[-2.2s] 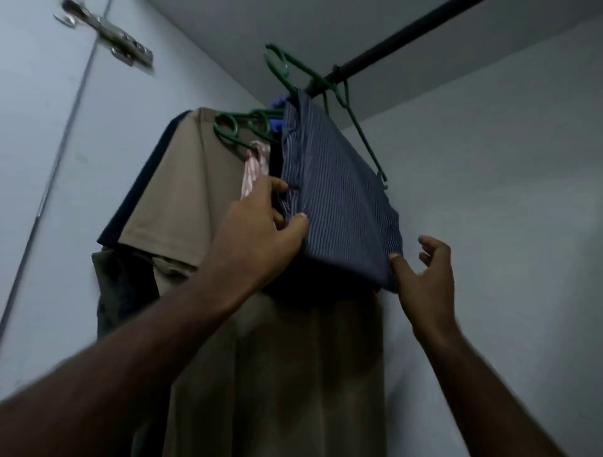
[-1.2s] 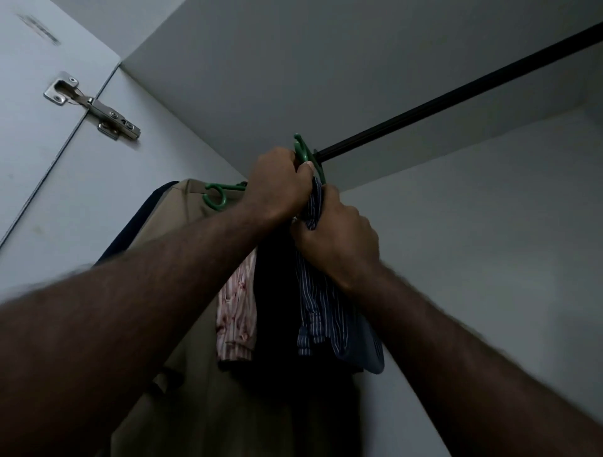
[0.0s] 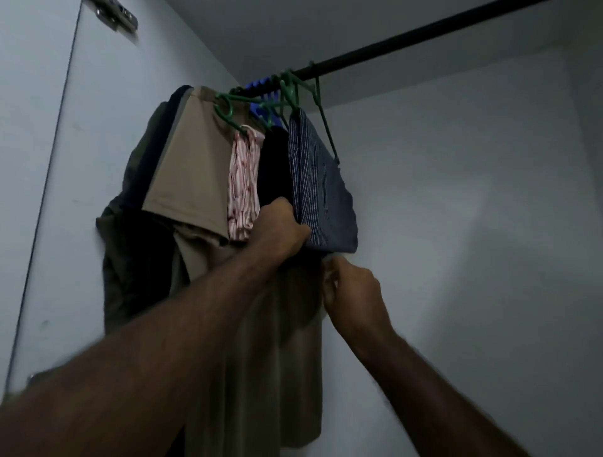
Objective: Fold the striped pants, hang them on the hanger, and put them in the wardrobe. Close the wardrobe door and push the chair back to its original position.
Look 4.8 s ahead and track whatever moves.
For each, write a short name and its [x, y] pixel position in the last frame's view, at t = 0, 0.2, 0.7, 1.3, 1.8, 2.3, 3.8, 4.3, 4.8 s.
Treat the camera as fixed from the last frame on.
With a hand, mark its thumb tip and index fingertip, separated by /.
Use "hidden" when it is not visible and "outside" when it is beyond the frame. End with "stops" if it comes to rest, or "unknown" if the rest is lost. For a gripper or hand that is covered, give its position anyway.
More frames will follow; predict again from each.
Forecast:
left hand: [305, 228]/[292, 217] [302, 300]/[301, 298] outside unknown
right hand: [330, 278]/[325, 272] [342, 343]/[343, 339] outside unknown

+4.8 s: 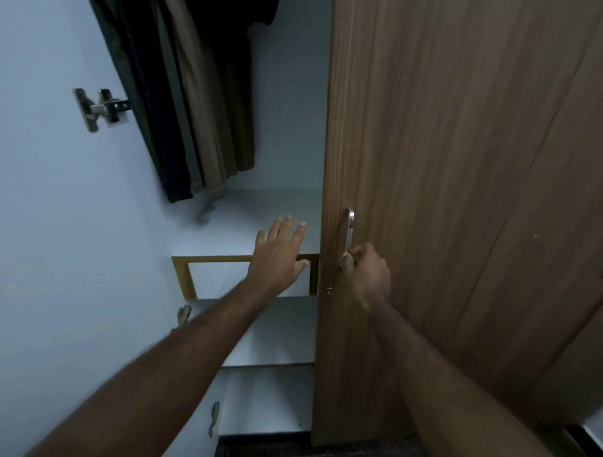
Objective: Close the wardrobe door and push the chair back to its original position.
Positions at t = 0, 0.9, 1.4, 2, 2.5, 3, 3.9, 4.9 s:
wooden wardrobe door without keyhole: [71, 236] [71, 236] outside [121, 299] [212, 230] [222, 171] [214, 174] [214, 174]
left hand: [307, 258]/[301, 218] outside outside [144, 432]/[165, 440] [269, 321]/[276, 329] [300, 274]/[293, 218] [301, 267]/[294, 214] outside/[486, 456]
right hand: [346, 251]/[350, 254] [103, 448]/[115, 451] [72, 445]/[58, 455] [135, 361]/[164, 343] [302, 248]/[343, 208] [321, 207]/[368, 171] [333, 202]/[354, 179] outside

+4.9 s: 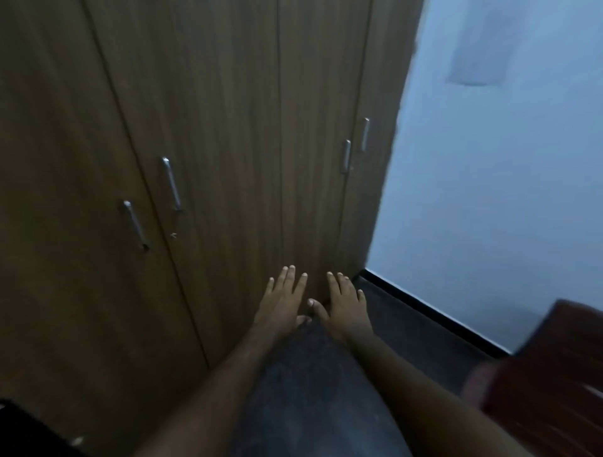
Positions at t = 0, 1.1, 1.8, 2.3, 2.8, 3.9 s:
maroon plastic armchair: [546, 386] [546, 386] outside [599, 441] [601, 392] outside
left hand: [309, 313]/[303, 268] outside outside outside [526, 441]/[546, 422] [594, 393]/[602, 373]
right hand: [312, 297]/[331, 270] outside outside outside outside/[583, 451] [602, 392]/outside

